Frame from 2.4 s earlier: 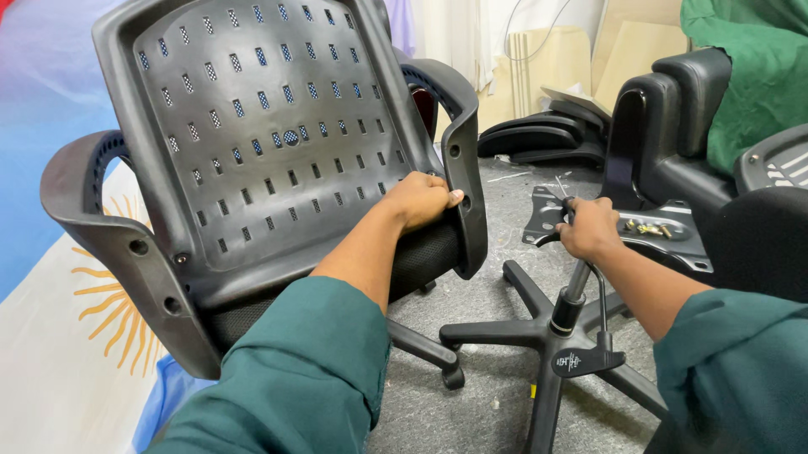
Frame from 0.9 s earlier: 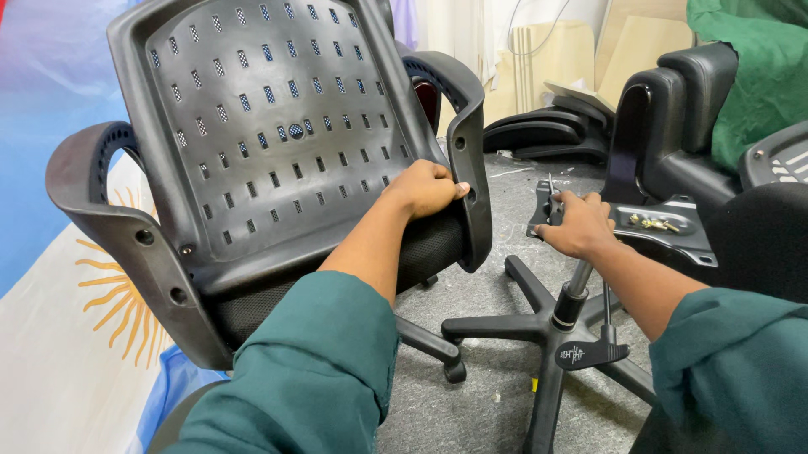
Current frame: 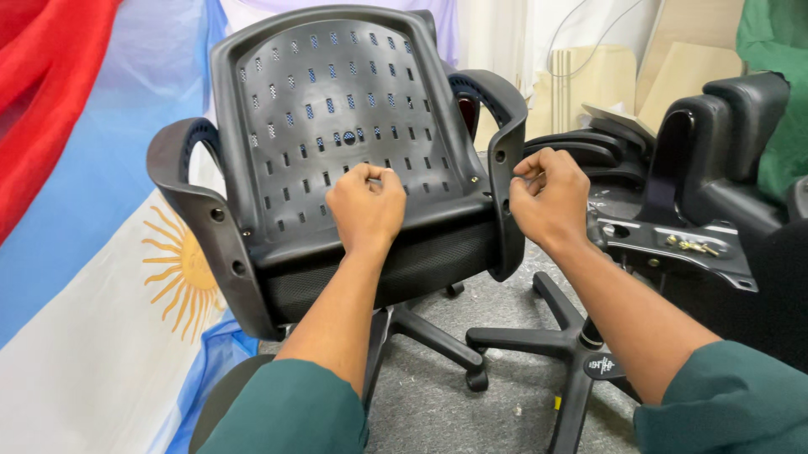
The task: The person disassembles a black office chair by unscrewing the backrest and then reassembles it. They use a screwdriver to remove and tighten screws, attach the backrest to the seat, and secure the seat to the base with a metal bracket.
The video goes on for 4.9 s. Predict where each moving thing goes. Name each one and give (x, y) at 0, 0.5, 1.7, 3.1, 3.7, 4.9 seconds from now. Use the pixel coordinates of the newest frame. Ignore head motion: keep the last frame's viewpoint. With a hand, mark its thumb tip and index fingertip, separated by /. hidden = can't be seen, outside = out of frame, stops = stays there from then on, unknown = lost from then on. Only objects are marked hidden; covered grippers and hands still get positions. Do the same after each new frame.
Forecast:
black perforated chair backrest: (341, 132) (340, 129) (339, 96) (597, 66) outside hidden
left hand: (386, 174)/(386, 183) (308, 221)/(331, 250) (314, 192)/(311, 193) (516, 164)/(498, 163) outside/(792, 271) outside
right hand: (521, 179)/(522, 171) (430, 209)/(439, 229) (421, 166)/(420, 168) (722, 155)/(714, 151) outside unknown

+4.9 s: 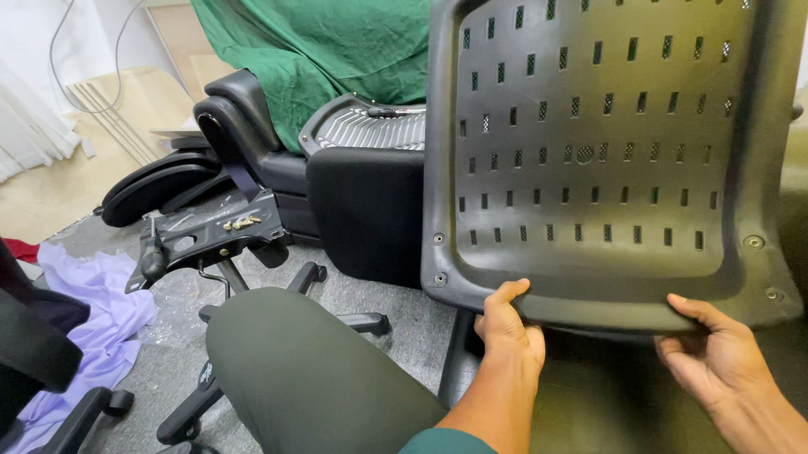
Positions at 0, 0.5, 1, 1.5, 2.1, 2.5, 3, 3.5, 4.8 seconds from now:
black perforated chair backrest: (593, 151) (620, 198) (616, 204) (583, 230) (581, 249) (580, 252) (568, 250) (377, 265) (377, 265)
wheeled chair base with metal bracket: (232, 275) (232, 275) (232, 275) (232, 275) (232, 275) (232, 275) (232, 275) (232, 275) (259, 316)
left hand: (523, 281)/(503, 283) (530, 313)/(511, 314) (528, 309)/(522, 352) (565, 357)/(527, 332) (570, 394)/(527, 330) (570, 393)/(528, 335) (566, 371)/(521, 338) (407, 286)/(381, 279) (296, 372)/(274, 342)
right hand: (679, 292)/(682, 293) (680, 348)/(677, 341) (659, 363)/(653, 408) (576, 352)/(581, 327) (567, 352)/(571, 328) (571, 351)/(574, 328) (571, 341)/(578, 322) (485, 306)/(499, 282) (314, 286)/(323, 254)

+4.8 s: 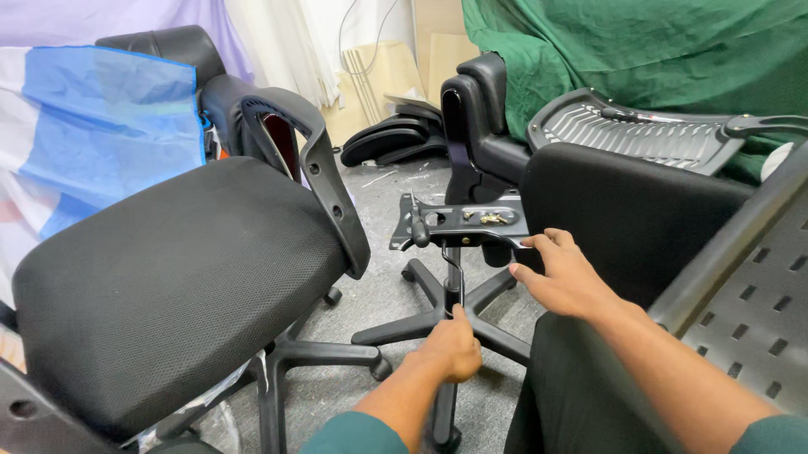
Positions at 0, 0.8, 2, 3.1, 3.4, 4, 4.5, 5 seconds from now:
small metal screw: hidden hidden (525, 220) (782, 349) outside outside outside outside
small metal screw: hidden hidden hidden (755, 387) (805, 433) outside outside hidden
left hand: (469, 342)/(449, 305) (483, 250)/(475, 241) (491, 221)/(485, 222) (751, 386)/(745, 383) (794, 436)/(783, 426) outside (789, 430)/(796, 418) (664, 329)/(668, 328)
right hand: (515, 269)/(527, 241) (527, 230)/(527, 223) (529, 219)/(534, 223) (780, 357)/(783, 353) outside outside outside (710, 361)/(711, 348)

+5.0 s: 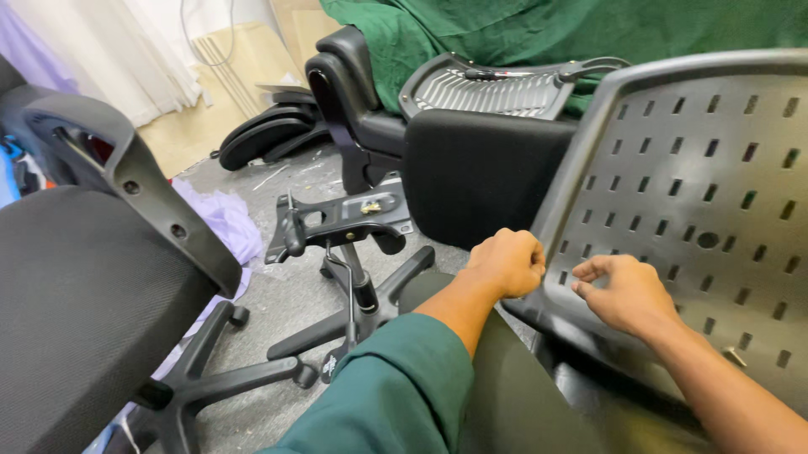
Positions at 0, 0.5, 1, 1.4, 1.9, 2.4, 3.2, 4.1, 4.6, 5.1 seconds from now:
small metal screw: hidden hidden hidden hidden (353, 209) (435, 235) (588, 284) (667, 325) (667, 330) (667, 335)
small metal screw: hidden hidden hidden hidden (385, 210) (438, 211) (611, 271) (690, 324) (651, 318) hidden
left hand: (535, 269)/(539, 268) (426, 219)/(423, 214) (365, 213)/(360, 201) (365, 215)/(364, 210) (367, 216)/(366, 215) (430, 214)/(419, 216) (576, 275)/(583, 268) (640, 325)/(653, 321) (620, 303)/(625, 294) (493, 252)/(500, 249)
right hand: (578, 288)/(580, 276) (473, 222)/(477, 210) (395, 210)/(398, 200) (378, 213)/(381, 208) (390, 208)/(393, 208) (444, 210)/(442, 203) (622, 278)/(611, 271) (696, 327)/(688, 316) (660, 309)/(657, 300) (572, 280)/(568, 274)

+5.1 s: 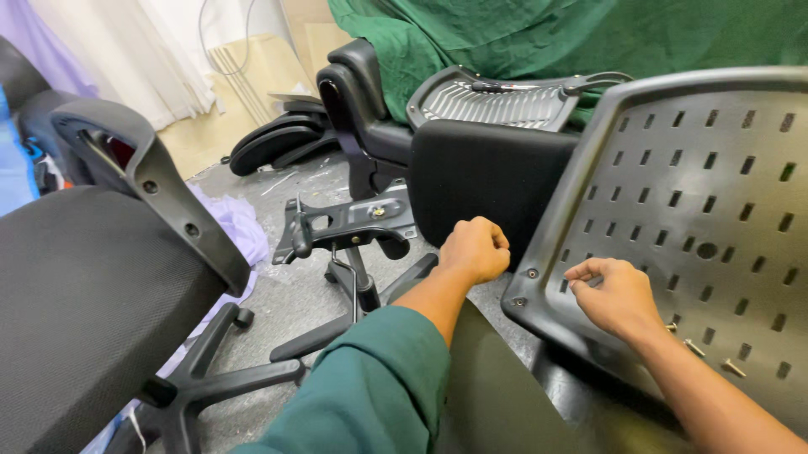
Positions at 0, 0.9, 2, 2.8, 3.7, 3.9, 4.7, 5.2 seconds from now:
black-handled screwdriver: (300, 233) (292, 219) (374, 206) (496, 238) (653, 330) (677, 350) (668, 346) (659, 339)
left hand: (498, 254)/(504, 251) (317, 227)/(289, 228) (355, 234)/(355, 223) (448, 249)/(444, 236) (589, 315)/(587, 287) (607, 332)/(605, 304) (608, 326)/(601, 304) (538, 253)/(526, 242)
right hand: (575, 283)/(571, 277) (426, 248)/(424, 242) (437, 232)/(443, 219) (578, 231)/(575, 228) (752, 376)/(770, 381) (778, 401)/(795, 405) (746, 389)/(762, 367) (639, 307)/(649, 292)

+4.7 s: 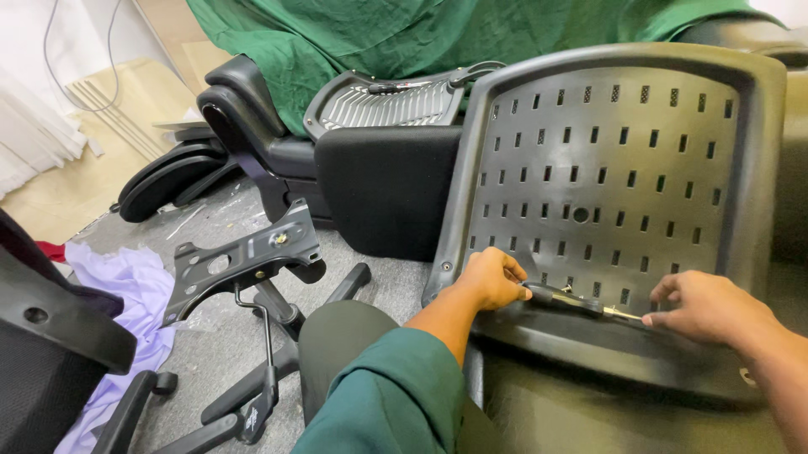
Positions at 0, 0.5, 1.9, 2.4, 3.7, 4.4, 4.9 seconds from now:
wheeled chair base with metal bracket: (278, 305) (278, 305) (293, 321) (287, 355) (288, 369) (288, 359) (260, 378)
black office chair with armrests: (44, 372) (44, 372) (44, 372) (44, 372) outside outside outside
left hand: (528, 297)/(519, 278) (450, 244)/(440, 236) (291, 361)/(302, 370) (199, 377)/(209, 382) (91, 320)/(102, 336) (88, 439)/(4, 387) (84, 427)/outside
right hand: (651, 324)/(661, 301) (548, 274)/(555, 257) (320, 304)/(312, 250) (275, 344)/(295, 268) (301, 344)/(289, 282) (289, 333)/(289, 272) (256, 359)/(276, 296)

